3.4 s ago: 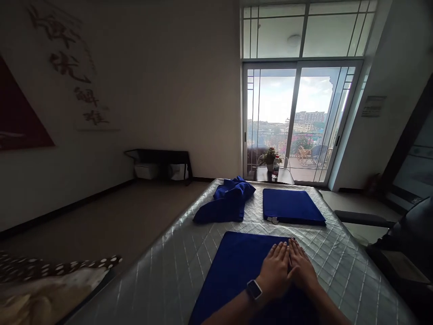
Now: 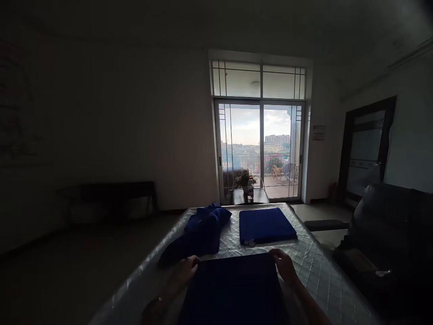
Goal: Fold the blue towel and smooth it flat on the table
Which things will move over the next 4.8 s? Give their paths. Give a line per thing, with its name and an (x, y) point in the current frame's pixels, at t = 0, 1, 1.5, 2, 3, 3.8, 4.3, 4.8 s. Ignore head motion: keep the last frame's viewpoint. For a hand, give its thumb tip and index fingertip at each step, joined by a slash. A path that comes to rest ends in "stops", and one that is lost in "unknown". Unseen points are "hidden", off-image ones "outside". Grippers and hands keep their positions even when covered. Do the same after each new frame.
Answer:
blue towel: (235, 292) (238, 306) (240, 314) (239, 306) stops

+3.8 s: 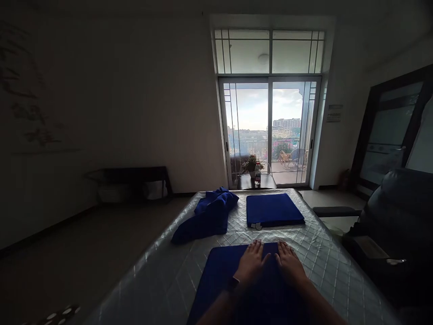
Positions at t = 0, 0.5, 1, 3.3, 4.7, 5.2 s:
blue towel: (246, 288) (246, 288) (244, 288) (243, 297) stops
left hand: (268, 254)/(263, 243) (235, 250)/(230, 242) (202, 246)/(208, 247) (279, 251)/(278, 245) (243, 252)/(237, 244) (265, 257)/(259, 246)
right hand: (277, 257)/(277, 244) (277, 256)/(278, 244) (283, 244)/(280, 240) unknown

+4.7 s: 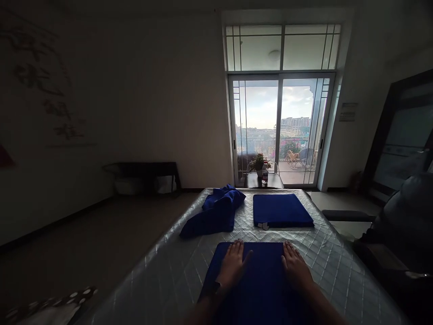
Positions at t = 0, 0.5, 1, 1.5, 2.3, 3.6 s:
left hand: (251, 251)/(244, 242) (273, 259)/(267, 246) (235, 272)/(228, 256) (283, 285)/(276, 263) (227, 300)/(219, 275) unknown
right hand: (283, 257)/(283, 244) (283, 268)/(283, 252) (284, 266)/(284, 251) (288, 289)/(287, 268) (290, 299)/(290, 276) (281, 271)/(284, 256)

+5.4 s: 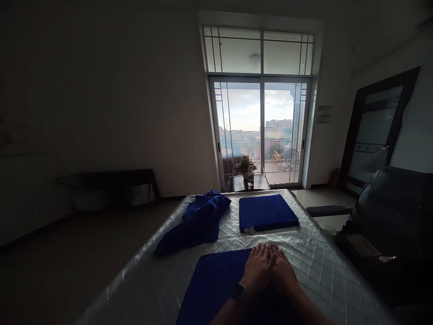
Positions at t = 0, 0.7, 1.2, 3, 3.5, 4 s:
blue towel: (235, 291) (235, 291) (234, 308) outside outside (236, 294)
left hand: (274, 256)/(269, 245) (215, 260)/(209, 251) (205, 253)/(206, 248) unknown
right hand: (269, 263)/(266, 247) (268, 260)/(270, 246) (275, 247)/(273, 242) (382, 307)/(353, 285) (303, 254)/(296, 251) (274, 246)/(272, 250)

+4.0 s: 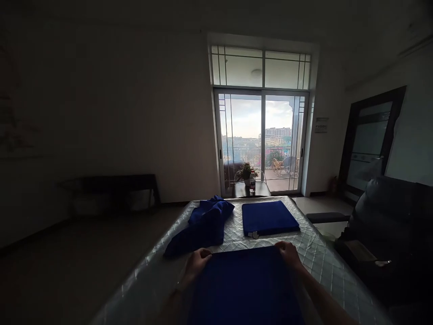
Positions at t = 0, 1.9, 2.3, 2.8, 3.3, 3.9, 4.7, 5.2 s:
blue towel: (246, 288) (245, 302) stops
right hand: (277, 248)/(276, 252) (272, 258)/(271, 247) (272, 257)/(271, 246) (270, 261)/(269, 248) (270, 259)/(270, 247) (272, 265)/(269, 250) (272, 270)/(272, 256) (272, 270)/(272, 255)

